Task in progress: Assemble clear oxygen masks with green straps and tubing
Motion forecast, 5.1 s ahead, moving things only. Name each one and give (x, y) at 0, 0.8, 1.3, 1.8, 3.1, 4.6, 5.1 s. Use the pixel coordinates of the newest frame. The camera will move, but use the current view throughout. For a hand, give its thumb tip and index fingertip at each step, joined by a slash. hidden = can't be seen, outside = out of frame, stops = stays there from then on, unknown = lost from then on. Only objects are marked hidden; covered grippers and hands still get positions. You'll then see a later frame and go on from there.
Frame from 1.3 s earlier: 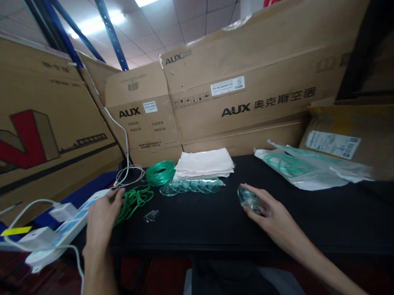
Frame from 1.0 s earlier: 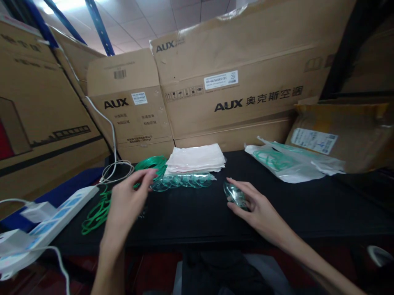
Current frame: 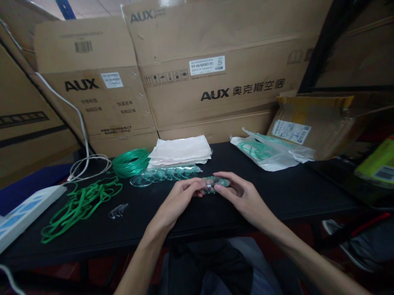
clear oxygen mask: (213, 184) (214, 185) (215, 185) (215, 188) (223, 188) (221, 190) (216, 188)
small metal nose clip: (209, 188) (208, 187) (211, 184) (211, 185) (217, 184) (217, 184) (206, 182)
left hand: (207, 184)/(212, 188) (210, 184)/(211, 187) (210, 186)/(213, 184) (211, 189)/(213, 183) (218, 191)/(217, 192) (218, 193)/(221, 180) (208, 189)/(210, 177)
right hand: (216, 187)/(213, 177) (216, 189)/(213, 178) (217, 186)/(213, 177) (215, 190)/(212, 182) (219, 186)/(215, 180) (221, 180)/(216, 177) (214, 196)/(210, 179)

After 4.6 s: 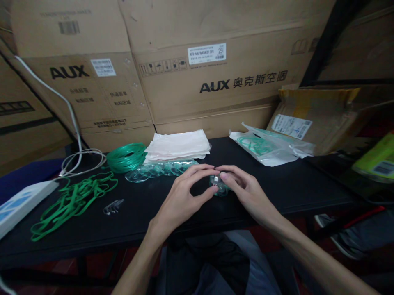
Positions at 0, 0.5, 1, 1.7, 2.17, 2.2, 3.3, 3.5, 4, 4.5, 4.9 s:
clear oxygen mask: (220, 185) (215, 183) (214, 184) (215, 187) (212, 187) (212, 187) (209, 190) (210, 189) (210, 189) (207, 188) (216, 186)
small metal nose clip: (215, 179) (205, 177) (204, 180) (199, 179) (196, 182) (194, 182) (116, 207) (117, 206) (118, 202) hidden hidden
left hand: (217, 188)/(220, 175) (207, 184)/(209, 172) (206, 187)/(208, 176) (203, 188)/(205, 173) (202, 191)/(195, 181) (201, 191)/(196, 179) (119, 216)/(117, 195) (120, 216)/(119, 194) (128, 199)/(130, 188) (139, 194)/(143, 187) (209, 178)/(210, 190)
right hand: (220, 175)/(215, 172) (213, 191)/(209, 174) (213, 190)/(207, 175) (212, 188)/(209, 182) (211, 189)/(207, 183) (211, 189)/(207, 184) (209, 191)/(205, 184) (208, 191)/(205, 185) (208, 192)/(205, 185) (209, 196)/(204, 181) (212, 189)/(204, 178)

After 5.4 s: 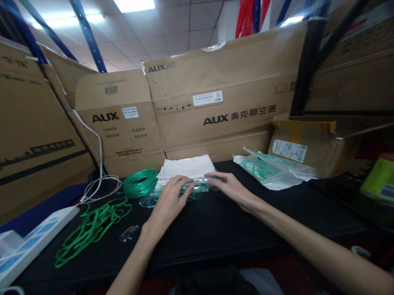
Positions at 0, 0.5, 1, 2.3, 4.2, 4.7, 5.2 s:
clear oxygen mask: (199, 186) (197, 190) (196, 192) (205, 189) (212, 189) stops
left hand: (194, 187)/(196, 184) (192, 191)/(195, 185) (190, 192)/(195, 185) (159, 179)/(158, 179) (195, 211)/(194, 221) (146, 197)/(144, 196) (151, 194)/(154, 190)
right hand: (207, 180)/(203, 177) (201, 181)/(196, 183) (199, 184)/(191, 184) (209, 178)/(205, 182) unknown

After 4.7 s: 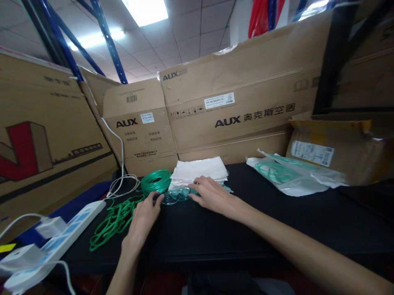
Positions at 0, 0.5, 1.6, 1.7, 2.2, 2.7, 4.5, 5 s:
white and clear plastic pouch: (300, 170) (300, 170) (296, 155) (286, 144) (196, 158) (197, 154) (199, 168) (198, 169)
coiled green oxygen tubing: hidden hidden hidden hidden (194, 152) (195, 152) (246, 145) (241, 147)
clear oxygen mask with green strap: hidden hidden hidden hidden (201, 148) (199, 151) (256, 148) (251, 149)
left hand: (161, 196)/(160, 194) (166, 192)/(168, 189) (212, 215)/(216, 231) (225, 207)/(232, 211) (207, 153)/(212, 152) (204, 164)/(201, 156) (200, 162)/(198, 159) (222, 177)/(219, 171)
right hand: (192, 195)/(190, 188) (188, 191)/(184, 191) (292, 139)/(292, 141) (283, 128)/(286, 129) (210, 160)/(204, 160) (224, 154)/(224, 155) (267, 140)/(264, 144) (261, 140)/(259, 145)

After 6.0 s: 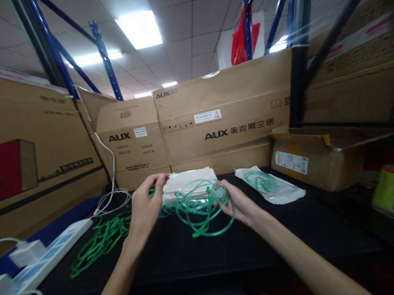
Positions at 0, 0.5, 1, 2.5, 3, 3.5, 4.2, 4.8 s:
coiled green oxygen tubing: (204, 210) (203, 242) (206, 244) (205, 242) (205, 242) (205, 242) (205, 242) (210, 243)
clear oxygen mask with green strap: (217, 197) (216, 234) (217, 236) (221, 230) (225, 232) (221, 234) (223, 241) (232, 231)
left hand: (167, 178)/(170, 179) (205, 251)/(206, 247) (210, 252)/(207, 247) (204, 238)/(208, 236) (208, 243)/(210, 239) (205, 243)/(207, 238) (201, 242)/(208, 249) (195, 237)/(198, 242)
right hand: (216, 183)/(217, 188) (214, 219)/(214, 211) (232, 246)/(223, 222) (212, 229)/(209, 223) (213, 243)/(210, 228) (217, 244)/(208, 229) (217, 247)/(215, 246) (222, 237)/(224, 244)

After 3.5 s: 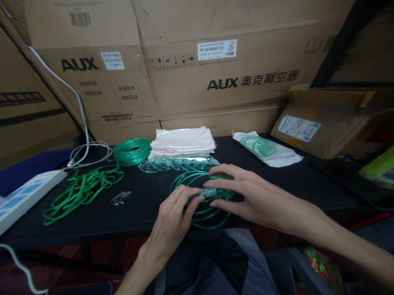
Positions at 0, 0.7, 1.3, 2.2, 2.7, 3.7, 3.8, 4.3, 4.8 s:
coiled green oxygen tubing: (200, 198) (199, 198) (206, 200) (200, 200) (199, 200) (191, 198) (191, 198) (191, 199) (190, 202)
clear oxygen mask with green strap: (220, 192) (220, 197) (233, 189) (267, 157) (271, 205) (221, 210) (218, 212) (211, 217) (212, 226)
left hand: (200, 199)/(203, 195) (195, 198)/(202, 204) (189, 193)/(192, 199) (199, 199)/(202, 196) (178, 216)/(185, 199) (196, 214)/(202, 210) (197, 214)/(202, 210) (174, 196)/(169, 193) (169, 188)/(173, 184)
right hand: (214, 201)/(204, 187) (213, 203)/(211, 202) (222, 195)/(223, 201) (262, 149)/(256, 156) (259, 205)/(247, 197) (214, 212)/(206, 206) (211, 214)/(203, 207) (209, 223)/(193, 211) (213, 236)/(200, 231)

